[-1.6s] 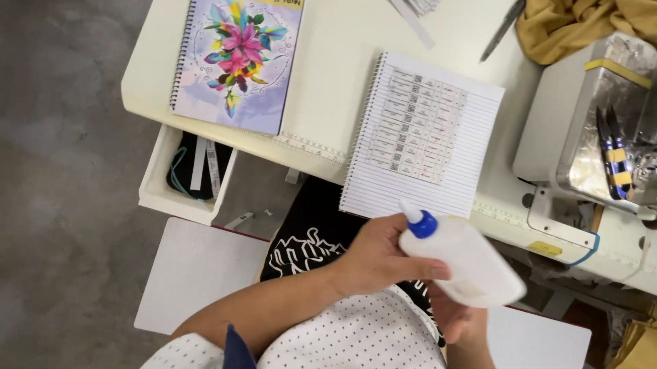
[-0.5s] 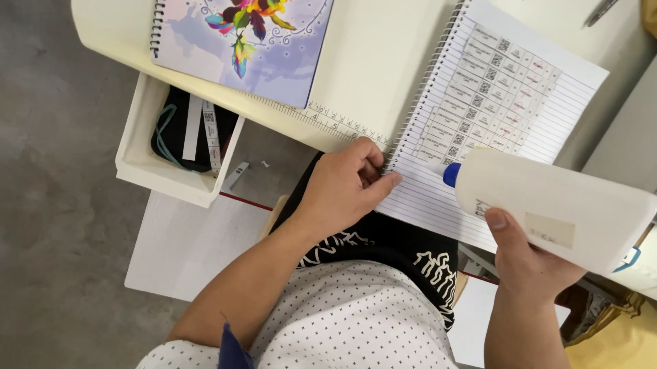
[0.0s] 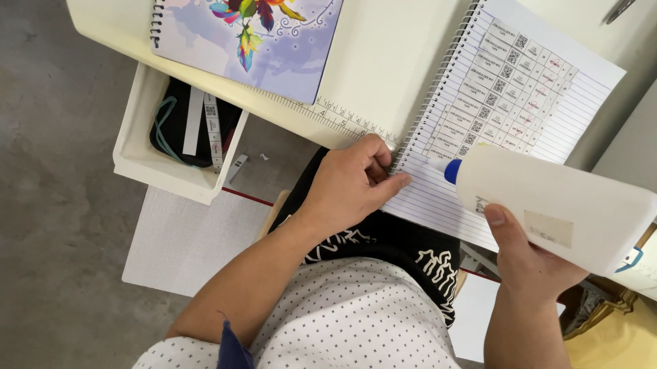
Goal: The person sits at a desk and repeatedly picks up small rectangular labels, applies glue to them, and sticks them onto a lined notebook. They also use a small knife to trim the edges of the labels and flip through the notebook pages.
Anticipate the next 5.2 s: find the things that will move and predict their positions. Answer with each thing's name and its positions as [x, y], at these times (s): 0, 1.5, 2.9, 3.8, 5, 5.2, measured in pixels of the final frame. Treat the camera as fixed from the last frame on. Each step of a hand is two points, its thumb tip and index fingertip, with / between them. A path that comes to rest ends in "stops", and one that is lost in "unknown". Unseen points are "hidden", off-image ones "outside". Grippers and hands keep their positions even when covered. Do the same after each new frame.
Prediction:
white glue bottle with blue cap: [552, 207] [515, 241] [602, 227] [624, 242] outside outside
left hand: [409, 179]/[384, 174] [400, 177]/[379, 176] [406, 176]/[388, 174] [405, 176]/[388, 172] [396, 131]/[385, 132] [420, 128]/[409, 130]
right hand: [500, 208]/[604, 193] [476, 247]/[554, 216] [554, 223]/[644, 207] [578, 236]/outside outside outside

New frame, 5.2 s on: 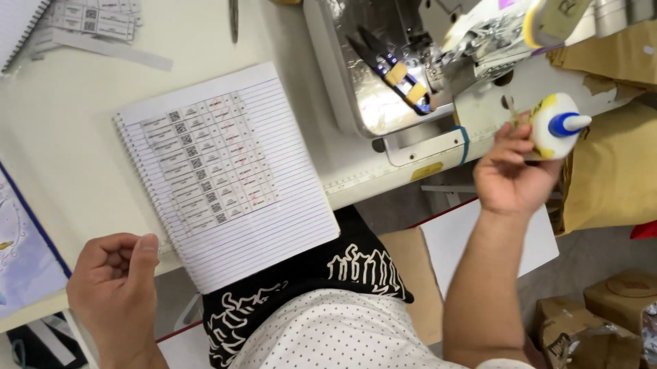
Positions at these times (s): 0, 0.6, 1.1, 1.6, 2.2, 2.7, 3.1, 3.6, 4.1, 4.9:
white glue bottle with blue cap: [555, 126] [530, 113] [532, 109] [536, 103] stops
white QR code label strip: [113, 50] [113, 50] [134, 63] [142, 69] [247, 228] [261, 259] [273, 249] [252, 225] [307, 156] [346, 142]
blue thread snips with yellow tape: [394, 72] [394, 72] [394, 72] [394, 72] [394, 72] [394, 72] [394, 72] [394, 72] [394, 72] [423, 115]
left hand: [148, 235]/[142, 243] [135, 206]/[126, 219] [131, 71]/[134, 58] [137, 63]/[141, 71] [229, 230]/[242, 220] [253, 223]/[265, 221] [262, 262]/[268, 265] [191, 254]/[181, 255] [335, 186]/[339, 189] [379, 171]/[376, 184]
right hand: [561, 136]/[531, 113] [532, 115]/[524, 88] [494, 142]/[466, 137] [503, 206]/[446, 188] [276, 232]/[279, 227] [280, 252]/[277, 233] [306, 196]/[307, 185] [321, 192]/[320, 184] [362, 182]/[368, 179] [429, 121]/[445, 119]

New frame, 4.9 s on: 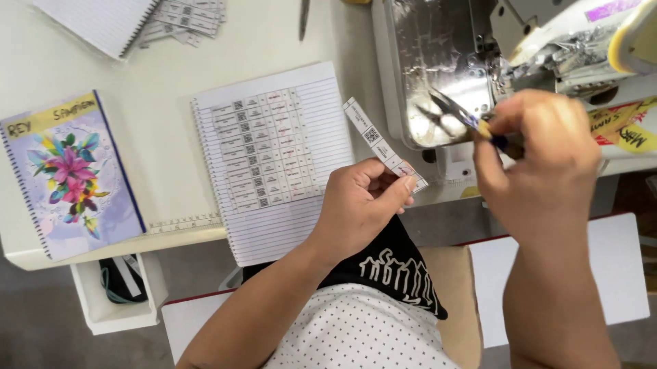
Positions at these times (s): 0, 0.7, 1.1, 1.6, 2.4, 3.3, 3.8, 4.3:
white QR code label strip: [383, 147] [460, 142] [468, 141] [470, 143] [470, 145] [475, 150] [485, 147] [471, 146]
blue thread snips with yellow tape: [479, 126] [485, 209] [490, 204] [493, 203] [493, 200] [498, 198] [504, 193] [495, 161]
left hand: [414, 181]/[410, 194] [471, 182]/[465, 193] [477, 183]/[471, 194] [482, 186]/[477, 195] [482, 186]/[478, 195] [490, 188]/[484, 203] [497, 183]/[491, 198] [482, 181]/[477, 195]
right hand: [484, 135]/[501, 135] [497, 209]/[471, 197] [500, 208]/[476, 197] [504, 210]/[479, 197] [504, 208]/[481, 196] [508, 205]/[484, 191] [512, 200]/[489, 190] [501, 162]/[506, 154]

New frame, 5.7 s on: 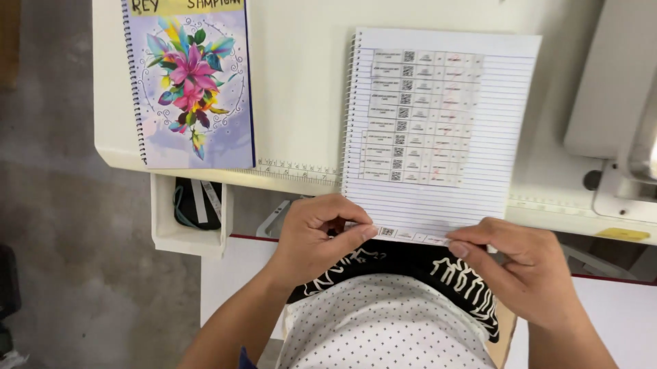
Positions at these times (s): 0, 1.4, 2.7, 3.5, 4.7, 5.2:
white QR code label strip: [409, 235] [410, 189] stops
left hand: [374, 227]/[372, 228] [365, 176]/[354, 188] [363, 176]/[350, 163] [370, 173]/[350, 142] [359, 58]/[336, 54] [360, 59]/[339, 59]
right hand: [457, 247]/[450, 239] [455, 192]/[465, 195] [462, 189]/[488, 175] [454, 188]/[506, 145] outside outside

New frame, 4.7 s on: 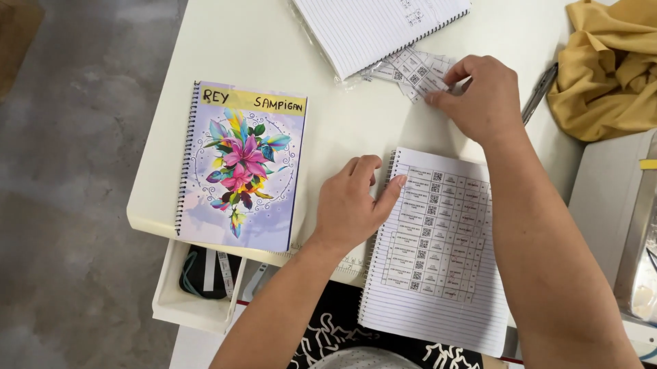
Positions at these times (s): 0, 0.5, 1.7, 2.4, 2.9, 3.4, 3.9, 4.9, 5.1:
white QR code label strip: [423, 74] [432, 77] [503, 349] [424, 331] [424, 308] [425, 305] [423, 305] [434, 284] [434, 284]
left hand: [401, 180]/[379, 169] [401, 180]/[381, 174] [501, 353]/outside [387, 324]/[386, 329] [389, 297]/[379, 308] [390, 294]/[381, 305] [388, 293]/[379, 302] [418, 322]/[415, 270] [429, 334]/[429, 273]
right hand: [429, 96]/[447, 90] [455, 84]/[460, 108] [524, 326]/[530, 305] [466, 336]/[470, 336] [463, 309]/[472, 316] [462, 305]/[469, 315] [460, 303]/[470, 314] [449, 327]/[480, 279] [416, 348]/[434, 276]

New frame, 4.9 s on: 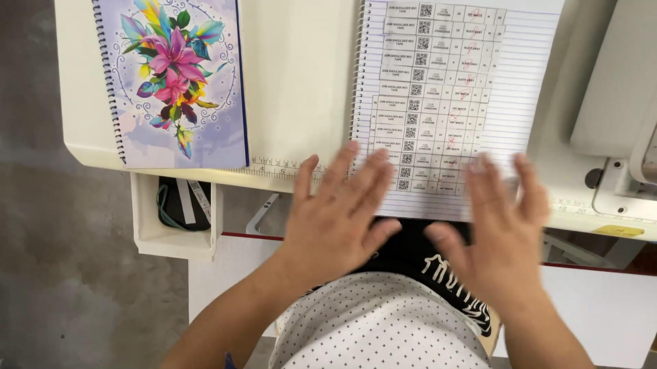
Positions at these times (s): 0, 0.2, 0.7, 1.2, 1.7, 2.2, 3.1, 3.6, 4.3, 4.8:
left hand: [397, 220]/[387, 163] [411, 232]/[407, 166] [391, 229]/[396, 173] [377, 226]/[377, 177] [375, 224]/[372, 176] [369, 222]/[369, 174] [368, 206]/[363, 168] [342, 135]/[329, 107] [348, 128]/[330, 114] [352, 125]/[333, 114]
right hand: [434, 223]/[470, 166] [396, 248]/[417, 172] [429, 254]/[446, 178] [436, 242]/[447, 182] [434, 239]/[446, 184] [431, 239]/[443, 183] [438, 232]/[455, 181] outside outside outside

